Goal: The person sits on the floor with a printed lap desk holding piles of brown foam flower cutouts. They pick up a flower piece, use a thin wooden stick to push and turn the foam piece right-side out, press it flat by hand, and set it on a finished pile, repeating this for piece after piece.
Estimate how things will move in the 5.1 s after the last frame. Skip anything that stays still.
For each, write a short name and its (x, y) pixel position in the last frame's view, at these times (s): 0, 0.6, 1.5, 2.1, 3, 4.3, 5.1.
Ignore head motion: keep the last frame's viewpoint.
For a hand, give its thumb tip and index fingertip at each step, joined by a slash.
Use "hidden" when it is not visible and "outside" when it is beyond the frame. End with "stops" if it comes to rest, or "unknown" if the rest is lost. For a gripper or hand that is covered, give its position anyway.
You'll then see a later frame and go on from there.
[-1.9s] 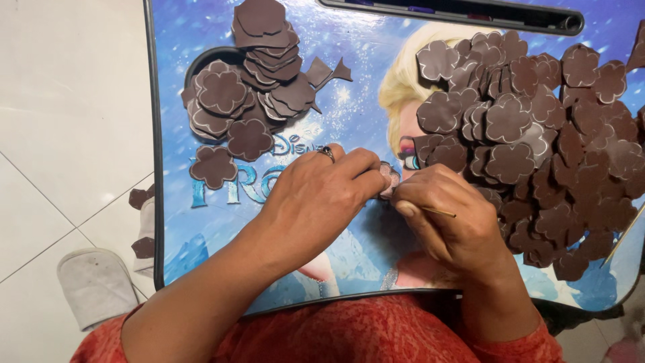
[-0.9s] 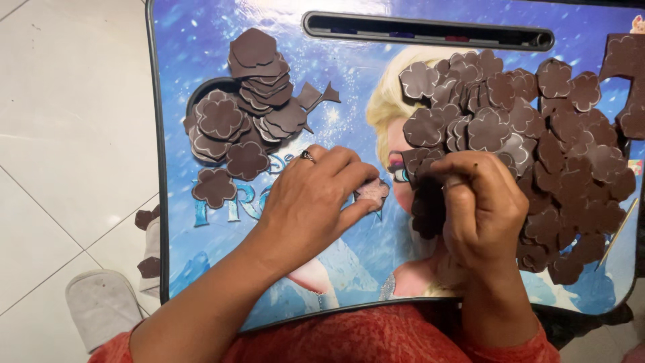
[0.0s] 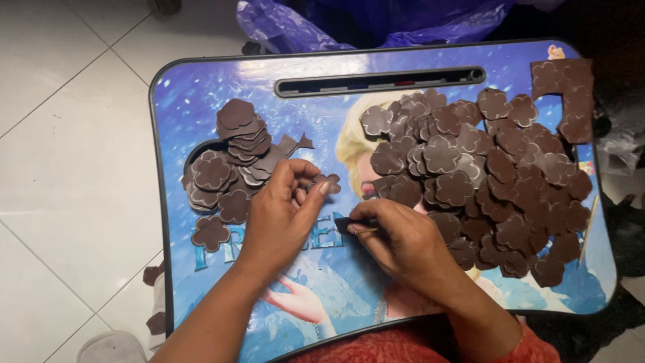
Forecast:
thin wooden stick: (367, 229) (362, 216) (356, 196) (354, 199) (388, 175) (362, 200) (366, 198)
small pinkish flower template: (326, 185) (333, 193) (336, 215) (333, 215) (352, 191) (336, 217) (337, 218)
brown foam flower piece: (236, 114) (236, 114) (244, 99) (229, 101) (347, 208) (349, 224) (347, 220)
left hand: (325, 185)/(314, 174) (328, 195)/(326, 185) (246, 122)/(229, 85) (232, 125)/(206, 82) (330, 233)/(322, 205) (327, 224)/(317, 215) (324, 224)/(314, 217)
right hand: (356, 229)/(360, 213) (481, 184)/(496, 158) (342, 212)/(341, 208) (341, 213)/(337, 207) (364, 191)/(362, 174) (349, 213)/(347, 195) (361, 214)/(355, 192)

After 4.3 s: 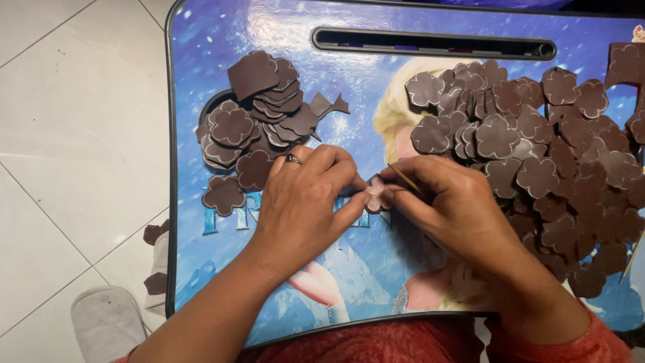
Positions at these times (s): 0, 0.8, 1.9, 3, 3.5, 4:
thin wooden stick: (405, 178) (409, 177) (422, 163) (494, 172) (424, 215) (419, 215)
brown foam flower piece: (375, 205) (375, 199) (383, 189) stops
left hand: (365, 200)/(356, 190) (363, 200)/(353, 191) (366, 192)/(361, 184) (356, 240)/(377, 201) (367, 251)/(368, 234) (370, 250)/(369, 238)
right hand: (389, 191)/(389, 171) (401, 194)/(397, 169) (408, 185)/(405, 165) (494, 160)/(456, 159) (395, 208)/(392, 200) (391, 210)/(388, 199)

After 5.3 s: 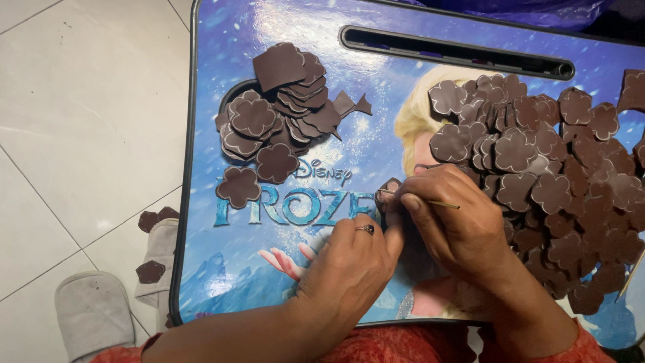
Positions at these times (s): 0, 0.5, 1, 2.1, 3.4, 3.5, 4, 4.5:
thin wooden stick: (428, 201) (438, 201) (436, 202) (444, 197) (436, 204) (440, 197) (433, 208) (425, 219)
left hand: (367, 257)/(375, 218) (367, 256)/(377, 212) (360, 257)/(375, 217) (392, 254)/(381, 206) (383, 253)/(384, 206) (383, 248)/(385, 202) (369, 217)/(389, 201) (371, 218)/(391, 199)
right hand: (406, 193)/(406, 187) (415, 191)/(416, 189) (412, 191)/(414, 187) (419, 187)/(420, 182) (414, 205)/(421, 196) (420, 198)/(425, 188) (410, 211)/(417, 204) (401, 223)/(404, 211)

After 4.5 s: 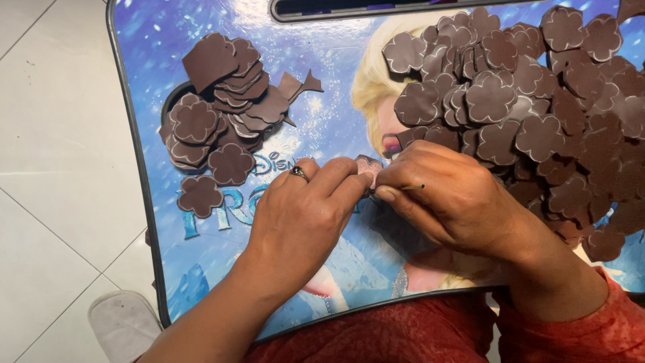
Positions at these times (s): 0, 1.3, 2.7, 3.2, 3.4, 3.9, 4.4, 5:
thin wooden stick: (405, 188) (404, 202) (410, 209) (425, 170) (420, 172) (419, 167) (442, 132) (370, 164)
small pinkish flower template: (368, 171) (369, 170) (370, 174) (369, 174) (369, 174) (368, 174) (362, 173) (331, 123)
brown foam flower piece: (369, 168) (367, 167) (369, 175) (370, 177) (370, 177) (370, 177) (364, 183) (355, 181)
left hand: (351, 196)/(368, 173) (346, 191)/(362, 176) (365, 187)/(366, 175) (361, 189)/(362, 177) (361, 189)/(362, 177) (359, 191)/(360, 179) (370, 186)/(360, 154) (330, 123)/(321, 111)
right hand: (381, 197)/(382, 183) (371, 206)/(373, 193) (377, 210)/(379, 197) (400, 173)/(405, 168) (393, 174)/(398, 169) (394, 170)/(400, 164) (447, 123)/(426, 117) (364, 191)/(365, 159)

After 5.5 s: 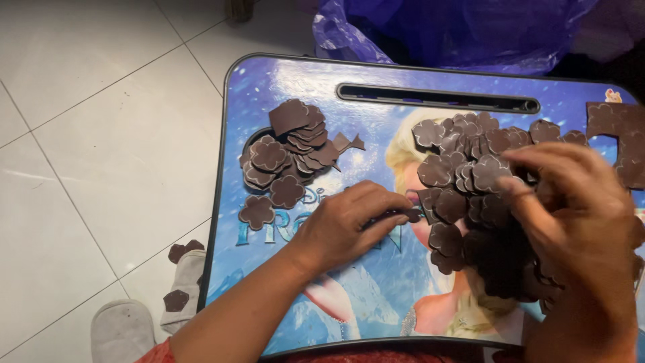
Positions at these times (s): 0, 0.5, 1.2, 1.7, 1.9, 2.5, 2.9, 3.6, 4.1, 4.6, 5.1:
thin wooden stick: (405, 218) (416, 218) (408, 212) (463, 174) (449, 190) (424, 206) (423, 210) (425, 214) (424, 215) (467, 218) (429, 239)
small pinkish flower template: (409, 214) (397, 223) (393, 220) (428, 194) (410, 198) (393, 223) stops
brown foam flower piece: (465, 174) (568, 106) stops
rectangular brown foam piece: (288, 116) (288, 116) (291, 113) (387, 206) (388, 206) (390, 224) (393, 227) (395, 226) stops
left hand: (399, 222)/(404, 204) (301, 142)/(294, 129) (288, 123)/(286, 105) (385, 221)/(387, 189) (372, 223)/(372, 189) (376, 232)/(386, 204) (383, 225)/(382, 207) (381, 229)/(377, 214) (383, 230)/(387, 216) (402, 277)/(393, 228) (374, 274)/(374, 266)
right hand: (509, 184)/(519, 158) (405, 226)/(400, 220) (397, 221)/(396, 216) (446, 188)/(436, 183) (429, 197)/(422, 182) (409, 219)/(402, 203) (407, 219)/(402, 205) (418, 227)/(415, 212) (417, 226)/(414, 211) (441, 211)/(431, 208) (405, 240)/(405, 236)

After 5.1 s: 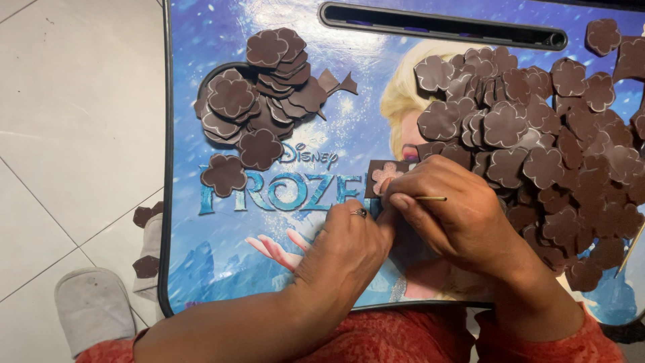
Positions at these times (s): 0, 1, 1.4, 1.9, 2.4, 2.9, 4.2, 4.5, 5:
thin wooden stick: (423, 198) (425, 183) (433, 174) (438, 170) (442, 170) (440, 174) (428, 185) (428, 186) (426, 193)
left hand: (360, 234)/(360, 226) (392, 244)/(368, 212) (399, 244)/(379, 191) (393, 236)/(379, 184) (393, 235)/(377, 183) (392, 236)/(384, 179) (369, 195)/(386, 181) (371, 194)/(384, 182) (375, 192)/(382, 182)
right hand: (397, 199)/(397, 195) (394, 178)/(393, 174) (408, 170)/(407, 166) (411, 165)/(410, 161) (416, 164)/(417, 160) (417, 173)/(416, 166) (406, 188)/(410, 182) (406, 188)/(409, 180) (403, 199)/(404, 189)

